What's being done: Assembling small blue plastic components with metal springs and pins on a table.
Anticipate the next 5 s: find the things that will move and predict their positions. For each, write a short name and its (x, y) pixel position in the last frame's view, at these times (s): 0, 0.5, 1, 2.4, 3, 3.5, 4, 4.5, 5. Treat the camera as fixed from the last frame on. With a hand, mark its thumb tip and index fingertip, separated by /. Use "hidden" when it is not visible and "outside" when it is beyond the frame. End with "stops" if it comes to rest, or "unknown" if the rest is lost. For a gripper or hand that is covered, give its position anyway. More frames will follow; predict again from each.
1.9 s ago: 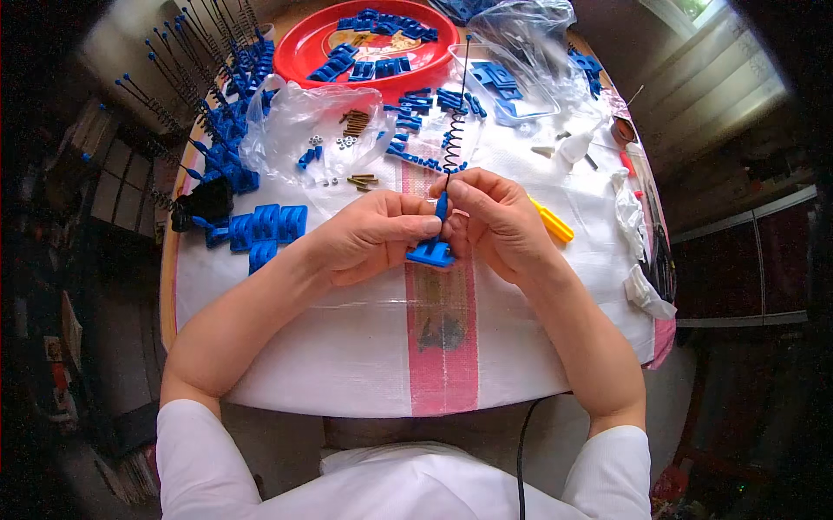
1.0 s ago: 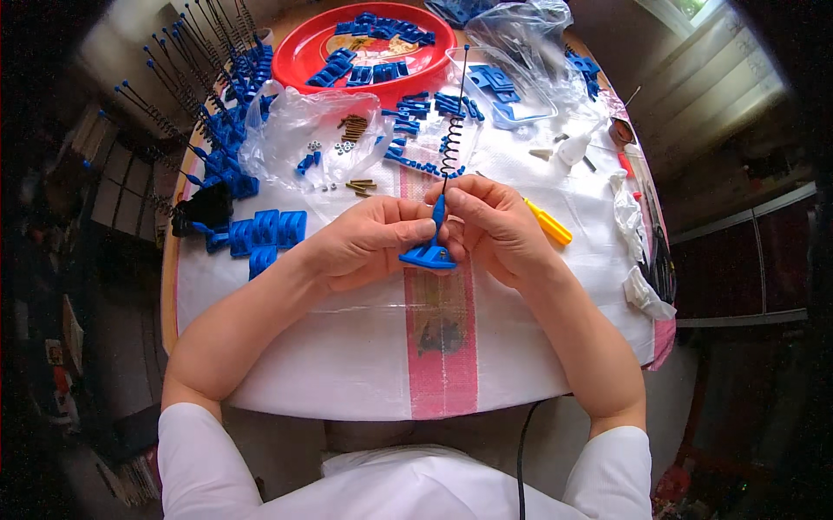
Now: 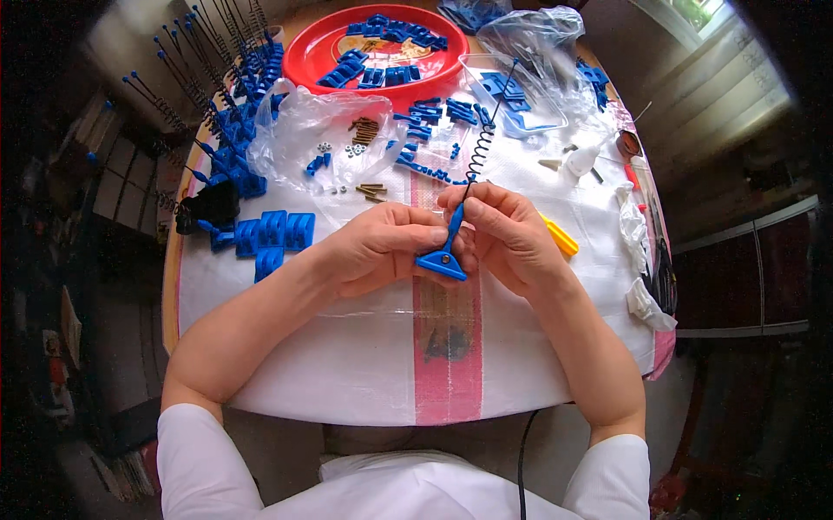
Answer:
black coiled spring antenna with blue plastic base: (476, 164) (468, 167) (469, 169) (485, 179) (470, 189) (454, 194) (447, 191) (448, 189) (454, 187)
left hand: (445, 227)/(466, 239) (443, 230)/(465, 241) (440, 225)/(461, 241) (453, 226)/(456, 216) (445, 233)/(450, 216) (432, 235)/(442, 217) (426, 232)/(448, 210) (420, 237)/(437, 207) (396, 227)/(420, 196)
right hand: (471, 198)/(448, 196) (471, 197)/(446, 198) (471, 200)/(446, 204) (467, 212)/(463, 199) (456, 221)/(457, 206) (446, 226)/(447, 209) stops

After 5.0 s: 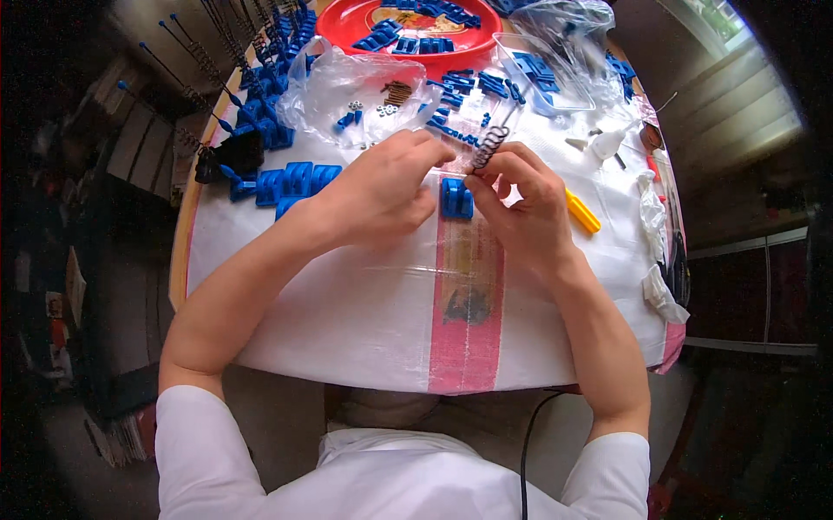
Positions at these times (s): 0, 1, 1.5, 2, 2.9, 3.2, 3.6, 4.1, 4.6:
black coiled spring antenna with blue plastic base: (487, 149) (515, 144) (514, 149) (512, 153) stops
left hand: (426, 185)/(452, 157) (477, 201)/(487, 162) (480, 193)/(486, 169) stops
right hand: (473, 184)/(476, 171) (500, 176)/(501, 163) (497, 178)/(502, 167) (494, 179)/(499, 167) stops

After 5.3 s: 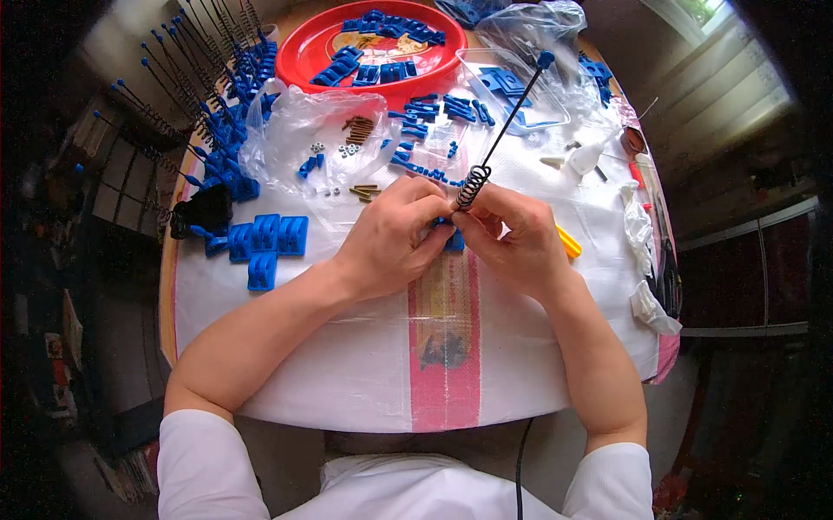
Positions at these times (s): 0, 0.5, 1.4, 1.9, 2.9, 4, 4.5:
black coiled spring antenna with blue plastic base: (472, 187) (472, 187) (471, 185) (474, 186) (474, 185) (454, 160) (438, 151)
right hand: (460, 220)/(460, 205) (460, 220)/(461, 207) (459, 220)/(463, 205) (460, 218)/(466, 207) (458, 220)/(466, 209) (496, 195)/(493, 198) (480, 201)/(472, 203)

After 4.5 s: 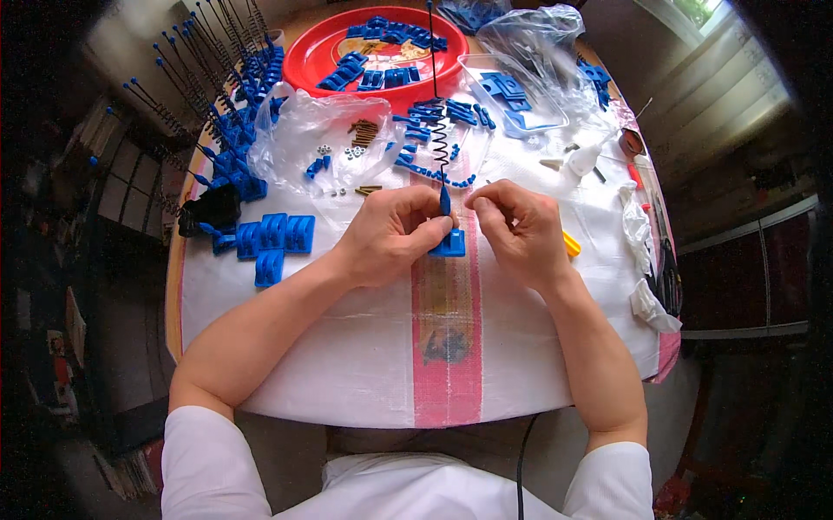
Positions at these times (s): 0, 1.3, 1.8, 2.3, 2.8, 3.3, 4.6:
black coiled spring antenna with blue plastic base: (441, 153) (478, 168) (481, 167) (482, 165) (482, 165) (485, 167) (457, 162)
left hand: (446, 225)/(456, 225) (455, 231)/(469, 236) (455, 221)/(472, 239) (454, 222)/(470, 236) (458, 223)/(467, 237) (460, 222)/(468, 214) (460, 232)/(464, 231)
right hand: (481, 201)/(474, 203) (474, 194)/(462, 201) (477, 192)/(467, 203) (477, 192)/(464, 201) (479, 193)/(462, 200) stops

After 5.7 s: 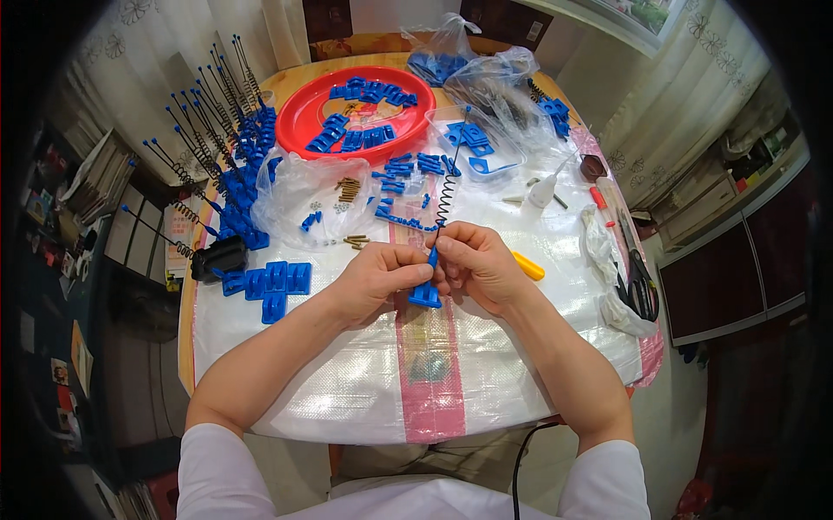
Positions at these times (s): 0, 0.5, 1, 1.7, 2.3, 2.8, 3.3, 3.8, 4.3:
right hand: (441, 239)/(429, 240) (441, 239)/(435, 241) (442, 239)/(439, 243) (443, 239)/(436, 241) (445, 243)/(434, 244) (444, 254)/(431, 236) (441, 258)/(431, 239) stops

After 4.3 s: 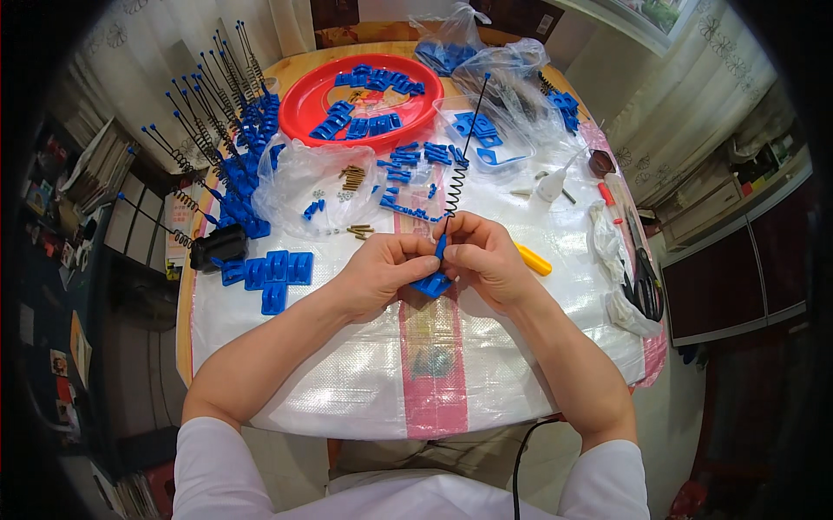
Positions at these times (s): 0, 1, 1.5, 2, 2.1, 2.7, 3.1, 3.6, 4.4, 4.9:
right hand: (447, 254)/(435, 234) (453, 227)/(440, 229) (456, 222)/(441, 230) (455, 224)/(439, 230) (456, 221)/(438, 226) (446, 231)/(434, 233) (444, 237)/(432, 238) stops

